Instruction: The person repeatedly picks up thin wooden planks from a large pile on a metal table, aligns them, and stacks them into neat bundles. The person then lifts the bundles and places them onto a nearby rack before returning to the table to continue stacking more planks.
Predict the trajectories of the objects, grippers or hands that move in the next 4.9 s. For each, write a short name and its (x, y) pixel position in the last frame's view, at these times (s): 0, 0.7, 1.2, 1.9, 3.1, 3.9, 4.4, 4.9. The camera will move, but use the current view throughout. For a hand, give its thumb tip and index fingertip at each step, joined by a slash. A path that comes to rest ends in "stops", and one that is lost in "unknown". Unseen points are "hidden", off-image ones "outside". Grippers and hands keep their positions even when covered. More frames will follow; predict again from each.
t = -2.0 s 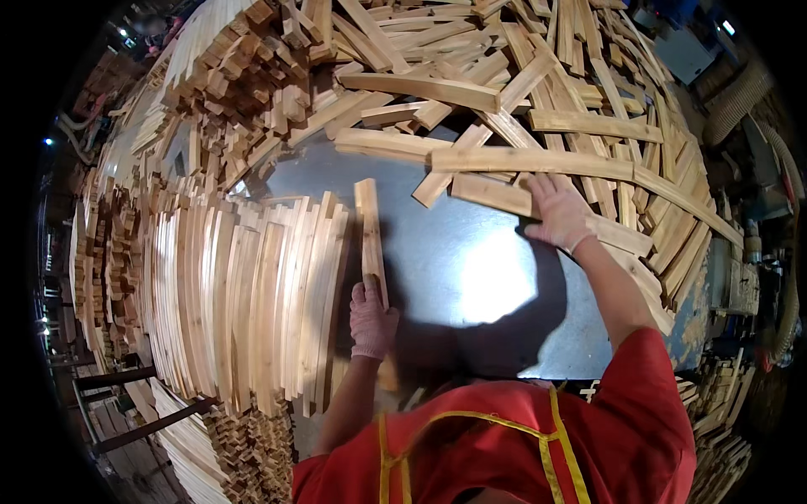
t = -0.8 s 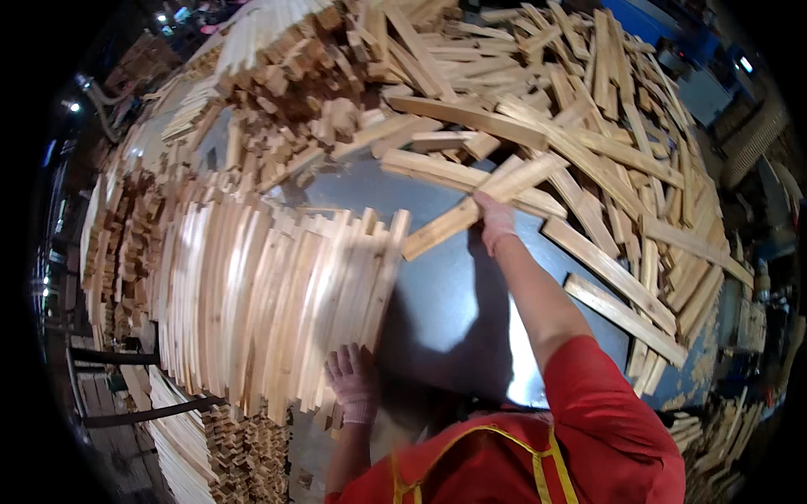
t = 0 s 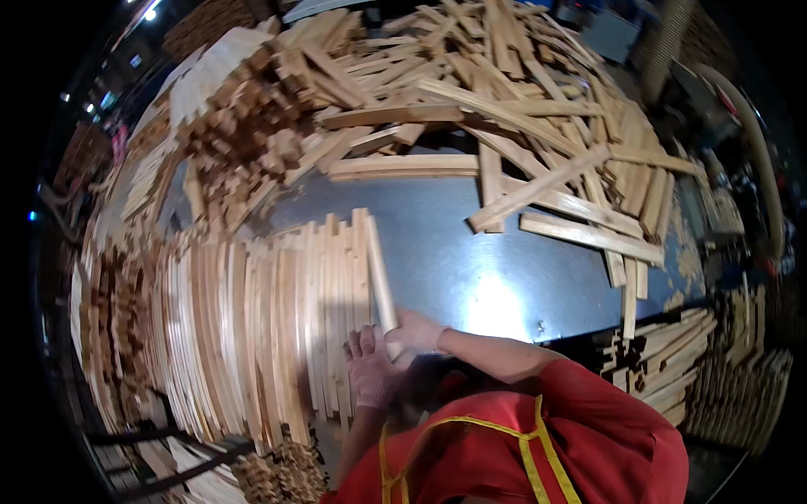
thin wooden plank: (382, 283) (367, 303) hidden hidden hidden hidden hidden hidden
thin wooden plank: (540, 186) (503, 252) (455, 288) (387, 295) hidden hidden hidden hidden
thin wooden plank: hidden (594, 171) (547, 200) (553, 154) (553, 154) hidden hidden hidden
thin wooden plank: (490, 176) (490, 176) (490, 176) (490, 178) (461, 268) (400, 279) hidden hidden
thin wooden plank: (391, 116) (391, 116) (391, 116) (391, 116) (391, 116) (391, 116) (421, 177) (409, 287)
thin wooden plank: hidden hidden hidden hidden (444, 163) (450, 149) (454, 139) (454, 139)
left hand: (404, 355)/(376, 328) (464, 332)/(441, 296) (431, 373)/(421, 344) (395, 364)/(380, 336) (411, 349)/(383, 324) (408, 336)/(401, 318) (414, 345)/(397, 318) (418, 330)/(401, 304)
right hand: (390, 334)/(394, 327) (493, 265)/(486, 253) (529, 220)/(522, 203) (485, 221)/(481, 191) (449, 244)/(460, 240) (456, 177)/(460, 170) (433, 253)/(445, 215) (439, 353)/(431, 345)

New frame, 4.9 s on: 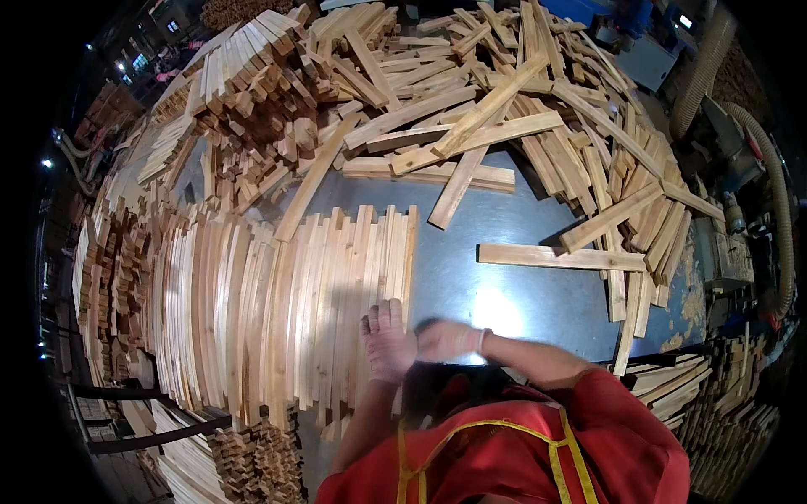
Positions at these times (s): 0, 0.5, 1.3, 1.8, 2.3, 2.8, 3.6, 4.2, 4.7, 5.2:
bundle of wooden planks: hidden hidden hidden hidden hidden hidden hidden hidden (421, 325) (441, 316)
thin wooden plank: (467, 168) (458, 152) (409, 297) hidden hidden hidden hidden hidden hidden hidden
thin wooden plank: (612, 217) (612, 217) (612, 217) (523, 276) (449, 295) (428, 307) hidden hidden hidden hidden
thin wooden plank: hidden hidden (584, 174) (584, 174) (523, 225) (516, 207) (523, 185) (459, 281) hidden hidden
thin wooden plank: (561, 257) (561, 257) (561, 257) (561, 257) (561, 257) (561, 257) (587, 221) (455, 287) hidden hidden
thin wooden plank: hidden hidden hidden hidden hidden hidden (530, 149) (530, 149) (540, 281) (490, 285)
left hand: (411, 332)/(397, 304) (407, 335)/(402, 311) (412, 334)/(407, 303) (480, 350)/(460, 315) (453, 378)/(436, 360) (428, 370)/(411, 342) (492, 271)/(471, 242) (467, 356)/(448, 330) (395, 394)/(360, 389) (421, 407)/(427, 400)
right hand: (427, 358)/(421, 349) (441, 160)/(439, 164) (543, 274)/(557, 261) (522, 261)/(530, 227) (528, 263)/(529, 243) (477, 301)/(480, 283) (587, 206)/(580, 207) (525, 200)/(528, 193) (537, 313)/(534, 298) (482, 292)/(491, 271)

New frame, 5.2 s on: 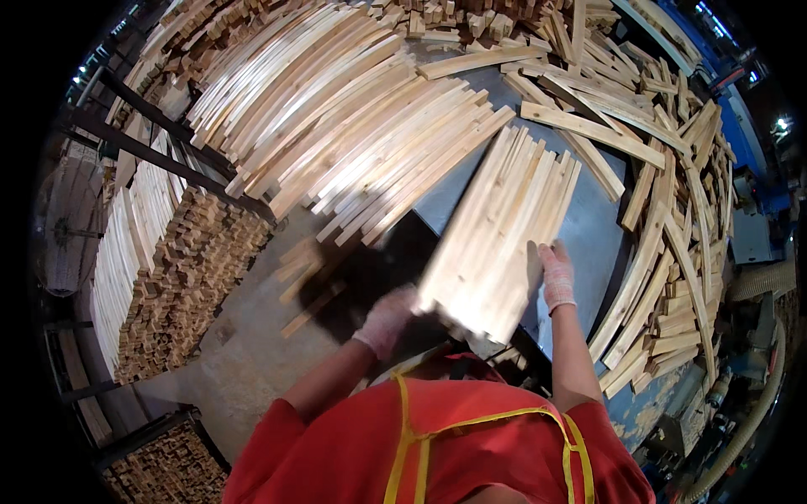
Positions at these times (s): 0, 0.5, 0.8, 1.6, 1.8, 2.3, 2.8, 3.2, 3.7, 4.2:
bundle of wooden planks: (501, 233) (518, 237) (557, 181) (478, 224) (472, 225) (488, 211) (488, 211) (464, 220) (497, 226) (498, 227)
left hand: (419, 296)/(426, 296) (506, 220)/(472, 197) (538, 182)/(509, 146) (416, 199)/(437, 184) (394, 206)/(408, 187) (477, 304)/(495, 270) (478, 287)/(492, 264) (356, 228)/(324, 205) (411, 264)/(403, 254) (469, 196)/(453, 174)
right hand: (540, 244)/(552, 238) (544, 234)/(555, 236) (591, 187)/(597, 175) (514, 271)/(540, 240) (516, 269)/(529, 251) (549, 239)/(548, 225) (593, 240)/(602, 231) (513, 263)/(518, 259) (554, 247)/(567, 249) (552, 233)/(554, 235)

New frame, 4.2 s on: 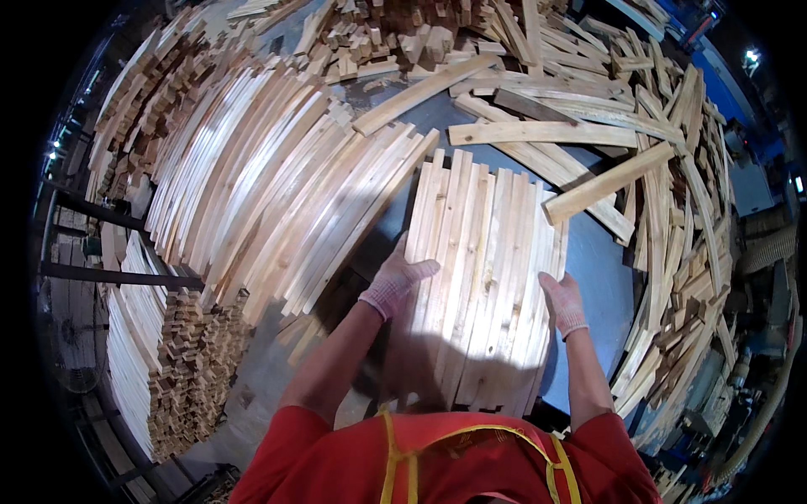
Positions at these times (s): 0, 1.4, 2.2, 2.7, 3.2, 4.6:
bundle of wooden planks: (479, 283) (237, 364) (132, 356) (151, 285) (140, 305) (161, 281)
left hand: (439, 264)/(421, 233) (265, 490)/(209, 456) (152, 411)/(146, 404) (134, 307)/(132, 313) (117, 324)/(108, 320) (150, 238)/(141, 236)
right hand: (541, 272)/(544, 268) (345, 398)/(337, 368) (138, 338)/(136, 299) (145, 247)/(153, 219) (152, 274)/(143, 249) (195, 344)/(199, 320)

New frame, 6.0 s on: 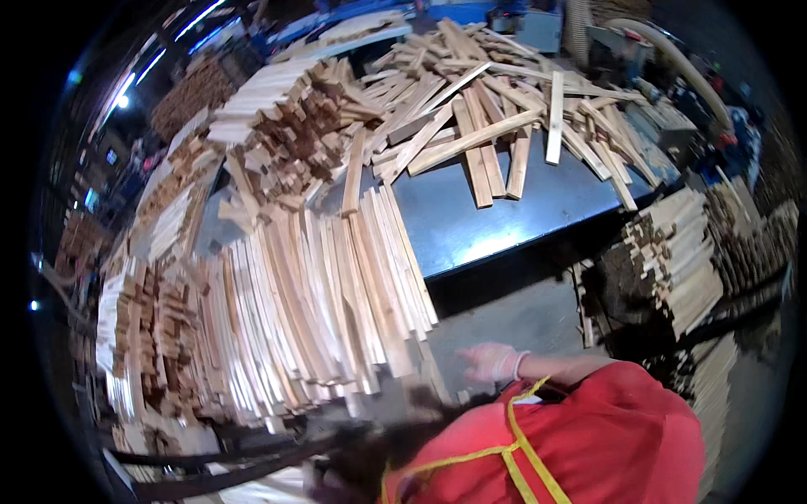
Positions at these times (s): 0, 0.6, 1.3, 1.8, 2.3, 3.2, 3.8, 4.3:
thin wooden plank: (473, 140) (473, 140) (416, 108) (441, 99) (422, 223) hidden hidden hidden
thin wooden plank: (473, 154) (473, 154) (473, 154) (473, 154) (422, 228) hidden hidden hidden
thin wooden plank: (488, 145) (488, 145) (489, 142) (509, 140) (494, 158) (484, 159) (445, 256) (439, 248)
left hand: (333, 461)/(314, 454) (467, 223)/(452, 194) (415, 172)/(399, 154) (421, 165)/(401, 147) (465, 277)/(433, 264) (509, 222)/(501, 218) (468, 339)/(464, 341) (423, 317)/(442, 313)
right hand: (467, 377)/(463, 355) (535, 256)/(530, 241) (491, 154)/(499, 152) (509, 155)/(506, 153) (453, 257)/(445, 247) (517, 177)/(516, 181) (450, 256)/(447, 248) (492, 171)/(477, 152)

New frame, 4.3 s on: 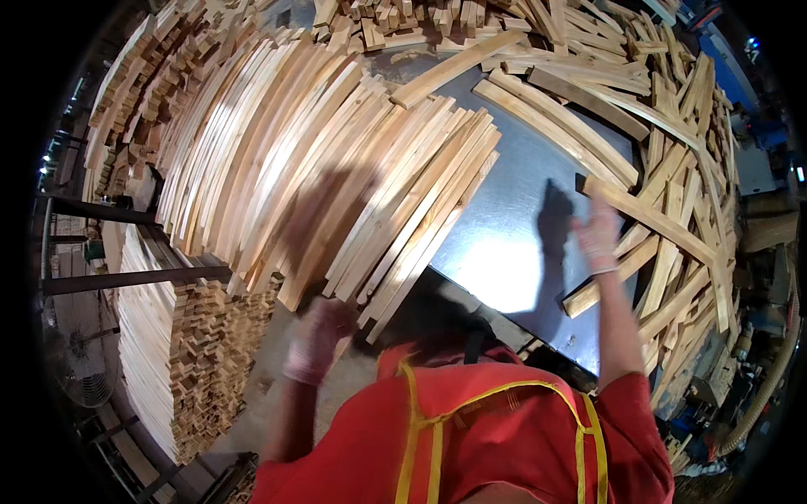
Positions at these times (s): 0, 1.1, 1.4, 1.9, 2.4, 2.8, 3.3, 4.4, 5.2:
thin wooden plank: hidden (658, 213) (658, 213) (623, 177) (508, 220) (469, 198) hidden hidden hidden
thin wooden plank: hidden (641, 289) (641, 289) (599, 279) (515, 243) (477, 207) hidden hidden hidden
thin wooden plank: hidden hidden hidden (646, 236) (646, 236) (646, 236) (605, 241) (495, 214) hidden
thin wooden plank: hidden hidden hidden hidden hidden hidden (716, 280) (716, 280) (573, 247)
left hand: (326, 293)/(352, 301) (450, 254)/(450, 232) (499, 267)/(503, 229) (551, 229)/(544, 196) (460, 299)/(452, 262) (452, 289)/(454, 248) (568, 284)/(563, 276) (444, 296)/(446, 257) (510, 292)/(515, 269)
right hand: (575, 220)/(588, 187) (441, 288)/(431, 264) (589, 259)/(597, 238) (586, 306)/(607, 278) (495, 254)/(499, 248) (584, 245)/(603, 235) (635, 257)/(640, 237) (540, 253)/(550, 241) (617, 275)/(638, 260)

